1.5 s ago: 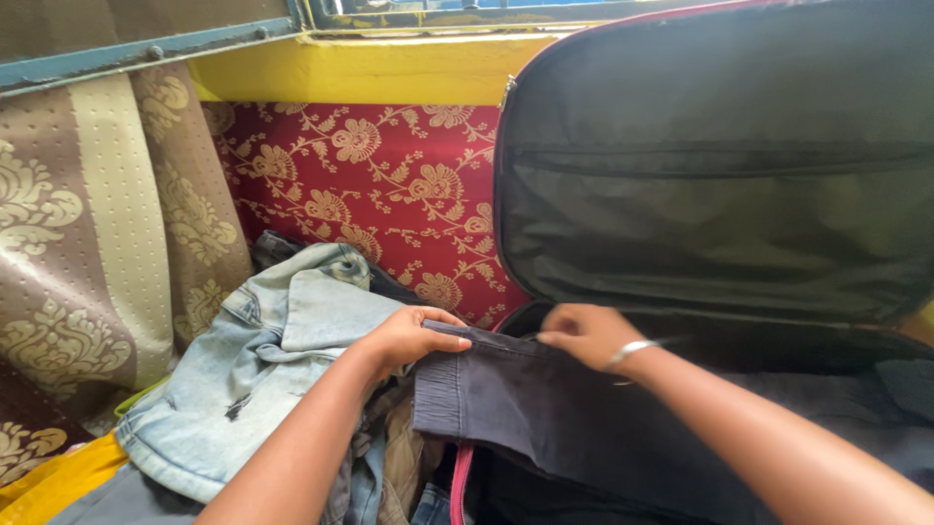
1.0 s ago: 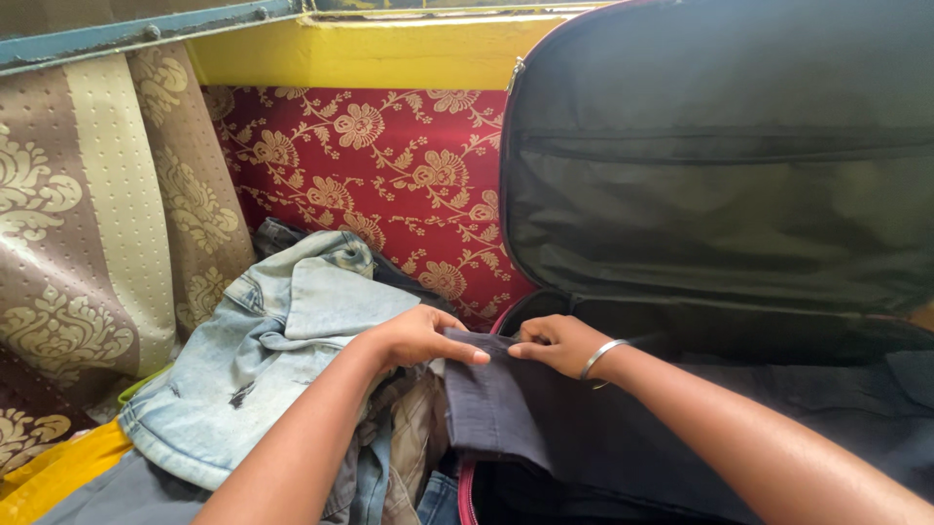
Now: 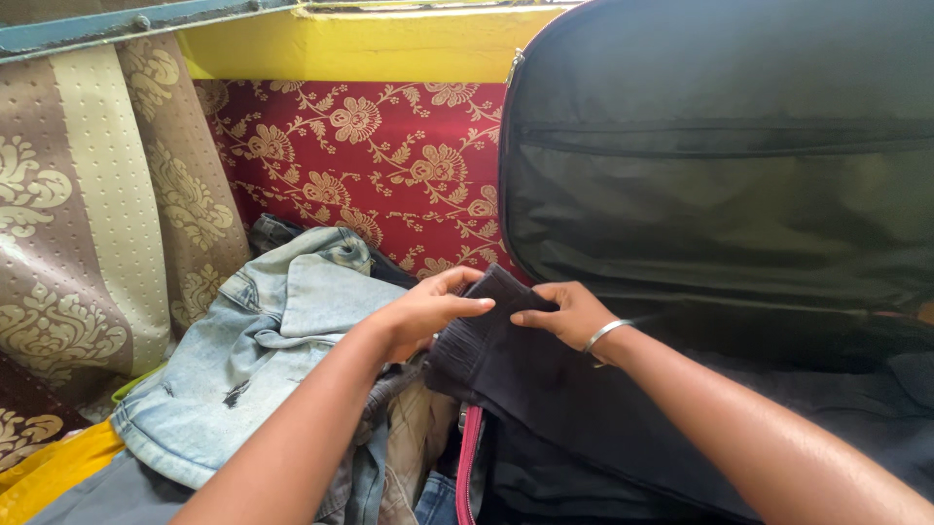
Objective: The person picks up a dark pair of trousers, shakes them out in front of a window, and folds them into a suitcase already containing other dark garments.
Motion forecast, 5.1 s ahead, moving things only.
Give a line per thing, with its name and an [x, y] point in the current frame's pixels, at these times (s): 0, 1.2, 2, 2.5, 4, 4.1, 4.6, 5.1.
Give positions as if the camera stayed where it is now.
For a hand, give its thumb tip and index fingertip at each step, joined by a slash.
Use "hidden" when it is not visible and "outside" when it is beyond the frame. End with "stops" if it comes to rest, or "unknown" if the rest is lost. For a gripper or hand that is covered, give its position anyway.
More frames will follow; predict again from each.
dark navy cargo trousers: [686, 445] [673, 434] [668, 433] [696, 448] [645, 403] [644, 406] [656, 417] [654, 419]
left hand: [489, 305]/[493, 285] [449, 292]/[443, 279] [417, 291]/[364, 263] [403, 300]/[349, 270] [386, 319]/[382, 321] [385, 321]/[379, 322] [385, 317]/[377, 312] [430, 275]/[412, 263]
right hand: [515, 320]/[513, 315] [531, 305]/[543, 315] [626, 339]/[644, 361] [729, 384]/[755, 403] [485, 333]/[507, 298] [481, 349]/[511, 311] [532, 377]/[563, 345] [521, 342]/[518, 322]

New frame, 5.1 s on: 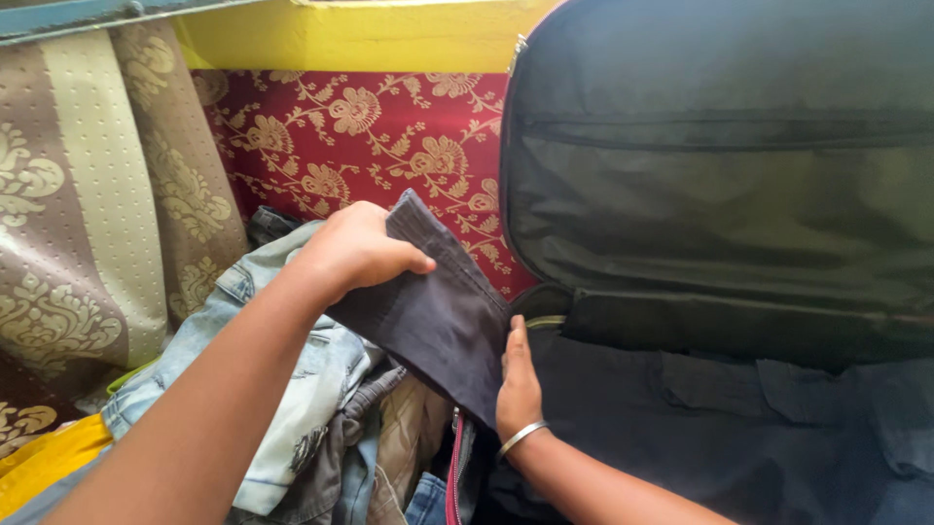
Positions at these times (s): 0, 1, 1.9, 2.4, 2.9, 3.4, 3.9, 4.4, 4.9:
dark navy cargo trousers: [657, 423] [801, 444] [763, 421] [793, 428] [792, 429] [790, 430] [764, 421] [755, 435] [774, 469]
left hand: [426, 268]/[408, 255] [657, 388]/[636, 389] [526, 400]/[544, 338] [534, 395]/[542, 333] [539, 395]/[525, 324] [538, 390]/[508, 354] [497, 317]/[488, 328] [515, 354]/[476, 311] [597, 349]/[574, 315]
right hand: [521, 339]/[518, 318] [671, 344]/[652, 367] [629, 391]/[638, 357] [656, 399]/[677, 384] [652, 427]/[682, 401] [646, 428]/[671, 390] [598, 398]/[619, 353] [565, 407]/[562, 374] [655, 369]/[639, 392]

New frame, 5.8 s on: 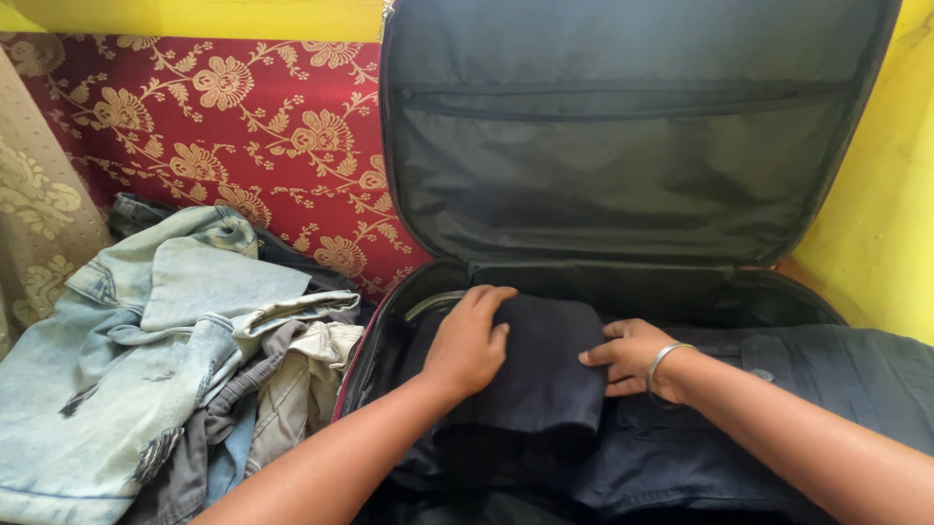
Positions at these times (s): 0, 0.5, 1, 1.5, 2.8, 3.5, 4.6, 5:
dark navy cargo trousers: [657, 416] [670, 424] [664, 425] [546, 390] [594, 435] [620, 445] [648, 429] [507, 367]
left hand: [511, 331]/[510, 294] [535, 395]/[532, 352] [511, 375]/[465, 360] [449, 323]/[412, 290] [590, 372]/[570, 336] [607, 416]/[522, 378] [586, 400]/[523, 385] [454, 343]/[390, 327]
right hand: [583, 355]/[607, 332] [621, 388]/[644, 341] [625, 398]/[645, 350] [550, 369]/[586, 315] [680, 349]/[688, 369] [730, 423]/[739, 412] [712, 407]/[721, 425] [557, 349]/[606, 318]

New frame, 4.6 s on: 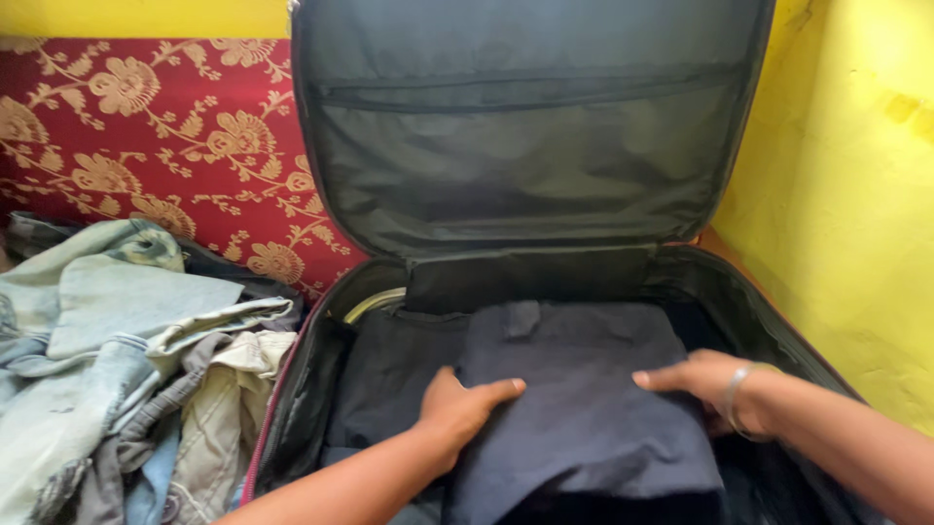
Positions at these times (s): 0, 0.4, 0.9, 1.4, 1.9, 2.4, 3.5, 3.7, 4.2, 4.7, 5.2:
dark navy cargo trousers: [581, 405] [449, 360] [450, 363] [442, 368] [440, 374] [443, 378] [447, 377] [442, 378] [440, 373] [438, 374] [465, 350]
left hand: [518, 384]/[463, 376] [390, 341]/[326, 332] [412, 380]/[417, 317] [429, 402]/[426, 326] [356, 473]/[420, 336] [355, 470]/[424, 337] [389, 356]/[365, 293] [386, 360]/[351, 312] [381, 456]/[391, 366] [373, 450]/[394, 366] [394, 453]/[443, 350]
right hand: [638, 378]/[649, 393] [493, 337]/[540, 303] [491, 351]/[513, 298] [464, 389]/[466, 335] [480, 446]/[468, 344] [480, 410]/[477, 341] [466, 354]/[467, 303] [467, 352]/[469, 292] [469, 450]/[454, 377] [502, 448]/[441, 390] [500, 369]/[458, 356]

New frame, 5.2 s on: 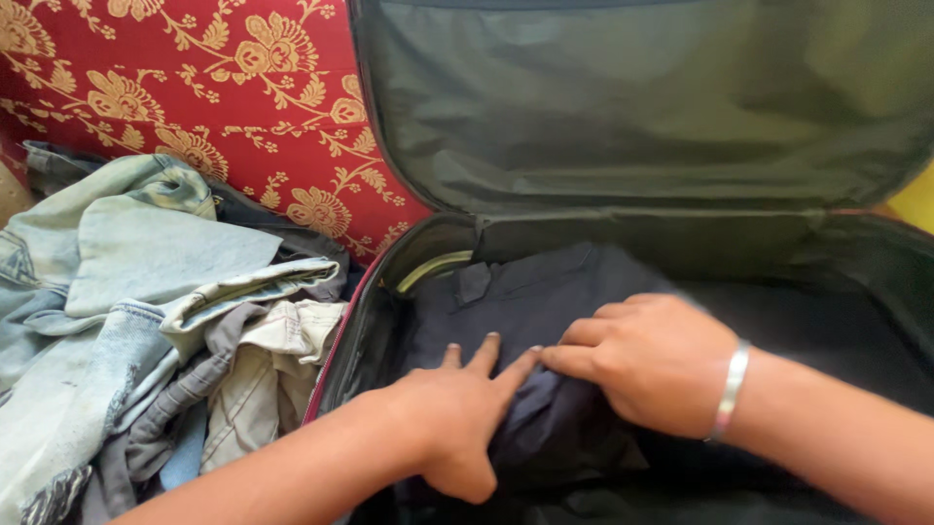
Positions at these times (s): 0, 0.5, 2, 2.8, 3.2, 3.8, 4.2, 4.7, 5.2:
dark navy cargo trousers: [555, 343] [741, 323] [787, 351] [778, 342] stops
folded dark grey trousers: [430, 328] [430, 328] [430, 328] [505, 378] [504, 374] [503, 430] [505, 439] [510, 458] [509, 489]
left hand: [470, 480]/[530, 344] [697, 481]/[753, 363] [557, 517]/[655, 392] [466, 447]/[529, 390] [495, 418]/[523, 369] [491, 500]/[525, 442] outside/[519, 489] [476, 448]/[492, 336] [459, 502]/[481, 374]
right hand: [611, 379]/[550, 355] [842, 389]/[756, 361] [756, 501]/[744, 330] [561, 431]/[536, 386] [560, 423]/[533, 381] [560, 507]/[538, 459] outside/[546, 469] [538, 442]/[548, 347] [546, 486]/[545, 384]

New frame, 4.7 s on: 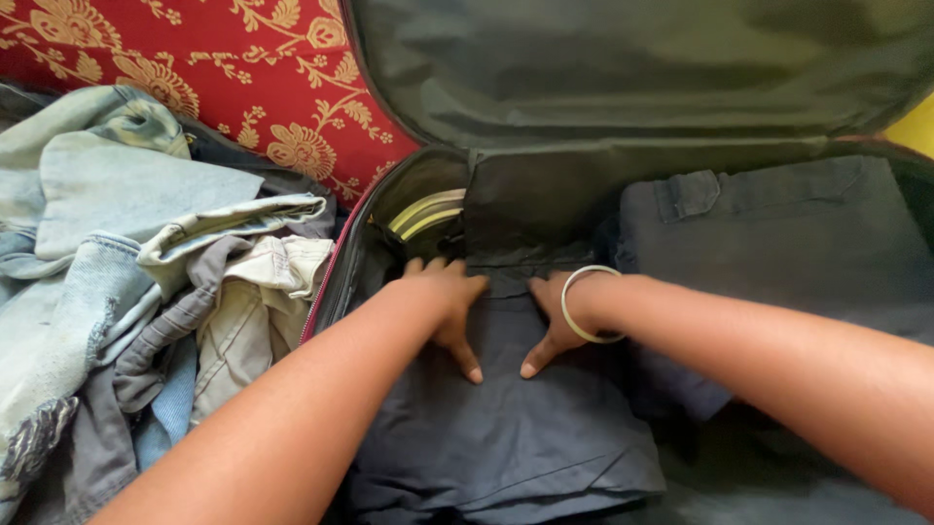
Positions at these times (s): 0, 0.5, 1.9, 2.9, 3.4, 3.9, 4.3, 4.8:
dark navy cargo trousers: [766, 270] [766, 270] [766, 270] [716, 303] [581, 358] [507, 379] [520, 381] [515, 390]
folded dark grey trousers: [504, 394] [502, 423] [514, 402] [514, 402] [514, 402] hidden hidden hidden
left hand: [470, 385]/[484, 278] [454, 435]/[474, 316] [605, 363]/[549, 299] [658, 253]/[659, 270] [490, 341]/[455, 335] [403, 407]/[353, 372] [405, 452]/[426, 287] [482, 416]/[476, 268]
right hand: [531, 378]/[540, 288] [539, 418]/[537, 325] [634, 306]/[627, 262] [801, 252]/[854, 236] [678, 324]/[716, 349] [605, 400]/[633, 379] [619, 389]/[661, 322] [552, 312]/[572, 278]

